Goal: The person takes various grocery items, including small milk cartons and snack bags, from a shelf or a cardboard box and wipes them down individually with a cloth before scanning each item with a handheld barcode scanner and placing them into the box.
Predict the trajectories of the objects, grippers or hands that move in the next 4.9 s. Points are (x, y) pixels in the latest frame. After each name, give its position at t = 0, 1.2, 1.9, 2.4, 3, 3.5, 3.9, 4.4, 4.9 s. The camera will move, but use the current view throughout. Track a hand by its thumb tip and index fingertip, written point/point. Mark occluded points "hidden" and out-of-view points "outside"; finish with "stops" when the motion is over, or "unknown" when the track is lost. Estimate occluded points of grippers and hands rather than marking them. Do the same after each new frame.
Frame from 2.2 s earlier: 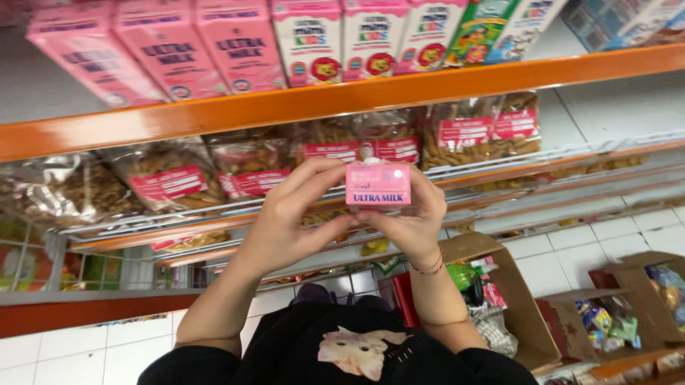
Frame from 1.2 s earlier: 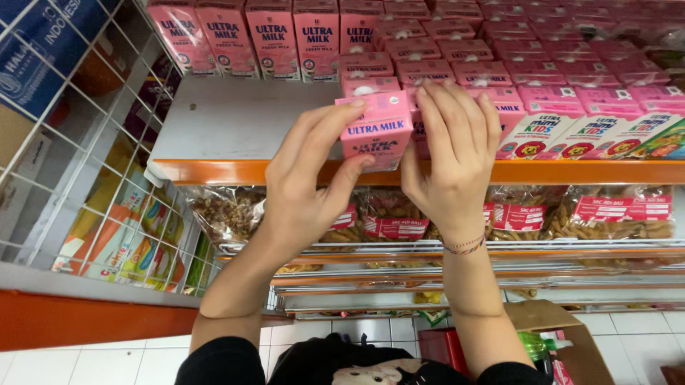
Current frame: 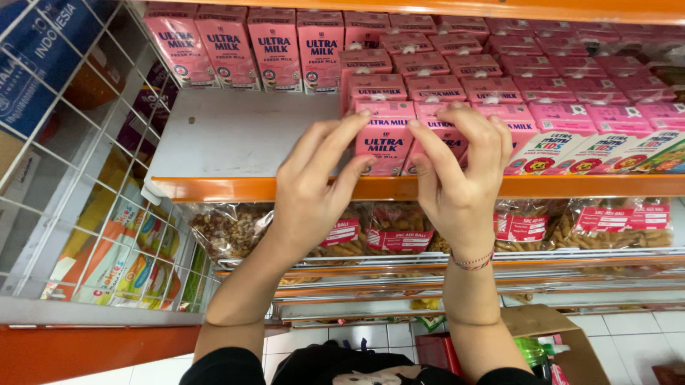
pink Ultra Milk carton: hidden hidden (570, 380) (551, 380) outside outside outside outside outside
left hand: (370, 158)/(363, 115) (613, 356)/(631, 353) outside/(558, 372) outside/(543, 357) outside outside outside outside outside
right hand: (412, 151)/(415, 126) (667, 383)/outside outside outside outside outside outside outside outside

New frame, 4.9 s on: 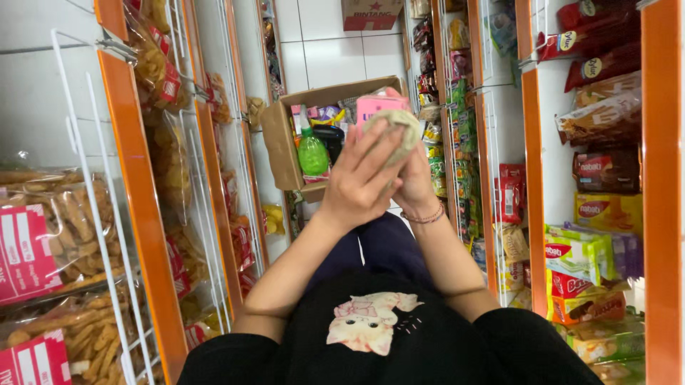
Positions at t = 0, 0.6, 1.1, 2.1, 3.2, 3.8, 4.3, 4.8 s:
pink Ultra Milk carton: (380, 111) (399, 149) (414, 139) (472, 68) (411, 68) (421, 100) (430, 96) (431, 74)
olive green cloth: (394, 130) (365, 143) (350, 156) (456, 60) (354, 121) (329, 125) stops
white checkered cloth: (367, 124) (367, 124) (367, 124) (367, 124) (367, 124) (367, 124) (382, 112) (443, 84)
left hand: (396, 174)/(404, 147) (386, 168)/(379, 130) (348, 175)/(353, 143) (485, 93)/(464, 43) (363, 136)/(361, 117) (377, 139)/(361, 112) (375, 132)/(379, 116) (469, 93)/(423, 51)
right hand: (408, 127)/(389, 92) (404, 150)/(392, 119) (416, 145)/(429, 110) (475, 116)/(444, 51) (439, 39)/(394, 54) (432, 91)/(417, 93) (418, 99)/(422, 78) (448, 78)/(422, 63)

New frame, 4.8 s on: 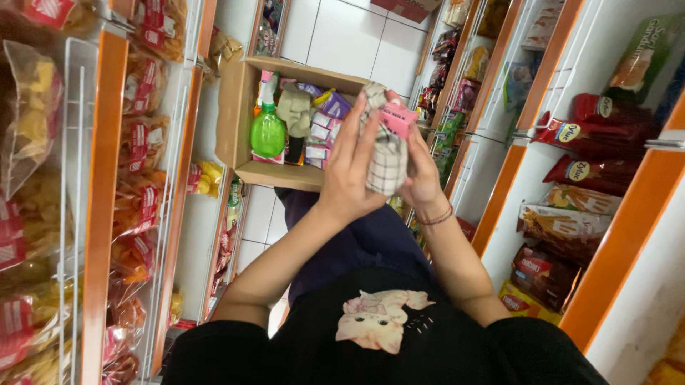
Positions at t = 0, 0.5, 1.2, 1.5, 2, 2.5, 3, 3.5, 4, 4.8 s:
pink Ultra Milk carton: (396, 121) (429, 112) (418, 144) (389, 141) (414, 160) (402, 144) (391, 114) (379, 122) (359, 128) (357, 101)
white checkered cloth: (385, 153) (386, 146) (366, 191) (353, 180) (367, 183) (347, 184) (340, 129) (331, 134) stops
black barcode scanner: (294, 148) (294, 148) (294, 148) (294, 148) (294, 148) (294, 148) (294, 148) (300, 138) (294, 129) (330, 178)
left hand: (414, 172)/(378, 102) (412, 206)/(420, 165) (394, 215)/(357, 163) (384, 204)/(360, 177) (396, 204)/(373, 154) (377, 186)/(342, 143) (352, 118)/(321, 102) (296, 139)/(291, 131) (315, 135)/(287, 124) (340, 208)/(325, 180)
right hand: (409, 136)/(393, 102) (437, 141)/(409, 114) (448, 151)/(430, 109) (407, 160)/(411, 99) (438, 141)/(398, 118) (390, 182)/(436, 102) (367, 123)/(414, 92) (364, 132)/(389, 101) (347, 139)/(364, 110) (355, 100)/(359, 78)

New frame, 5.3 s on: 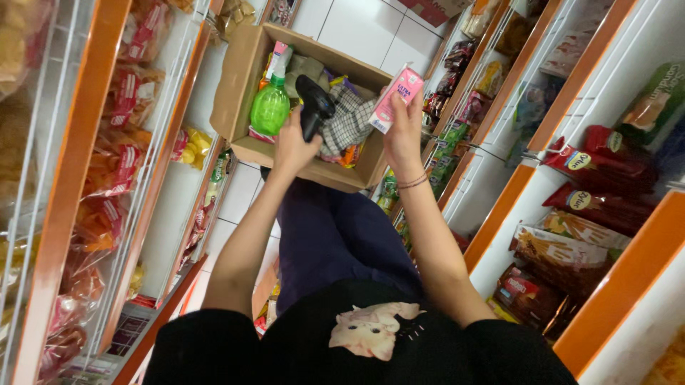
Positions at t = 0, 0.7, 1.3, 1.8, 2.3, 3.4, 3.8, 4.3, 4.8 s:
pink Ultra Milk carton: (396, 99) (386, 103) (45, 310) hidden hidden hidden hidden hidden hidden
black barcode scanner: (314, 105) (297, 103) stops
left hand: (318, 134)/(301, 100) (359, 149)/(350, 95) outside unknown
right hand: (395, 94)/(405, 74) (400, 122)/(397, 65) (133, 288)/(78, 176) outside unknown

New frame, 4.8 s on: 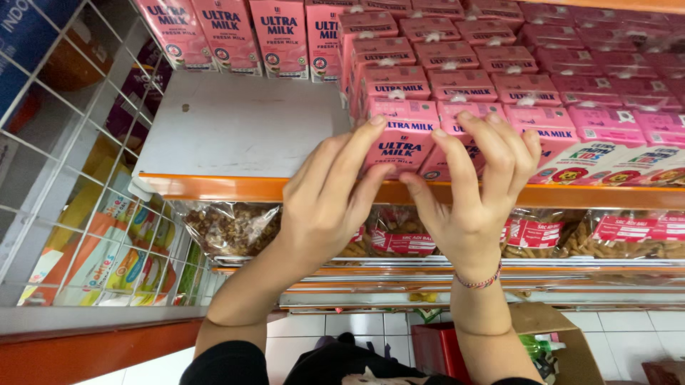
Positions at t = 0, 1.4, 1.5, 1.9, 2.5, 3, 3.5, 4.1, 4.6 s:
pink Ultra Milk carton: hidden (559, 339) (559, 339) (559, 339) (545, 335) (557, 345) (611, 370) outside outside
left hand: (387, 161)/(375, 122) outside outside outside/(575, 375) (539, 337)/(534, 331) (548, 351)/(548, 337) outside/(626, 381) outside outside
right hand: (403, 169)/(440, 137) outside outside outside outside (568, 383)/(573, 377) (601, 380)/(605, 370) outside outside

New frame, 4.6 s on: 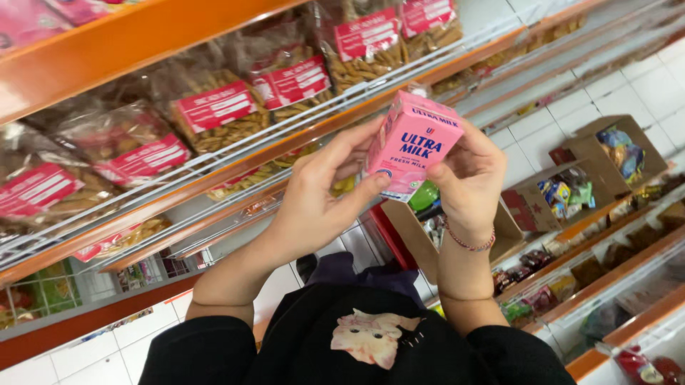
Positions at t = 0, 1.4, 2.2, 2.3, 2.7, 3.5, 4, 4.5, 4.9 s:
pink Ultra Milk carton: (412, 147) outside outside outside outside hidden hidden hidden hidden
green spray bottle: (425, 196) (425, 196) (425, 196) (425, 196) (425, 196) (425, 196) (425, 196) (425, 191) (453, 193)
left hand: (389, 181)/(383, 119) outside outside outside outside (433, 194)/(441, 184) (438, 201)/(441, 183) (447, 189)/(440, 183) (454, 195)/(448, 191)
right hand: (431, 166)/(440, 112) outside outside outside outside (486, 187)/(500, 175) (481, 230)/(487, 221) (476, 231)/(482, 222) (479, 236)/(483, 228)

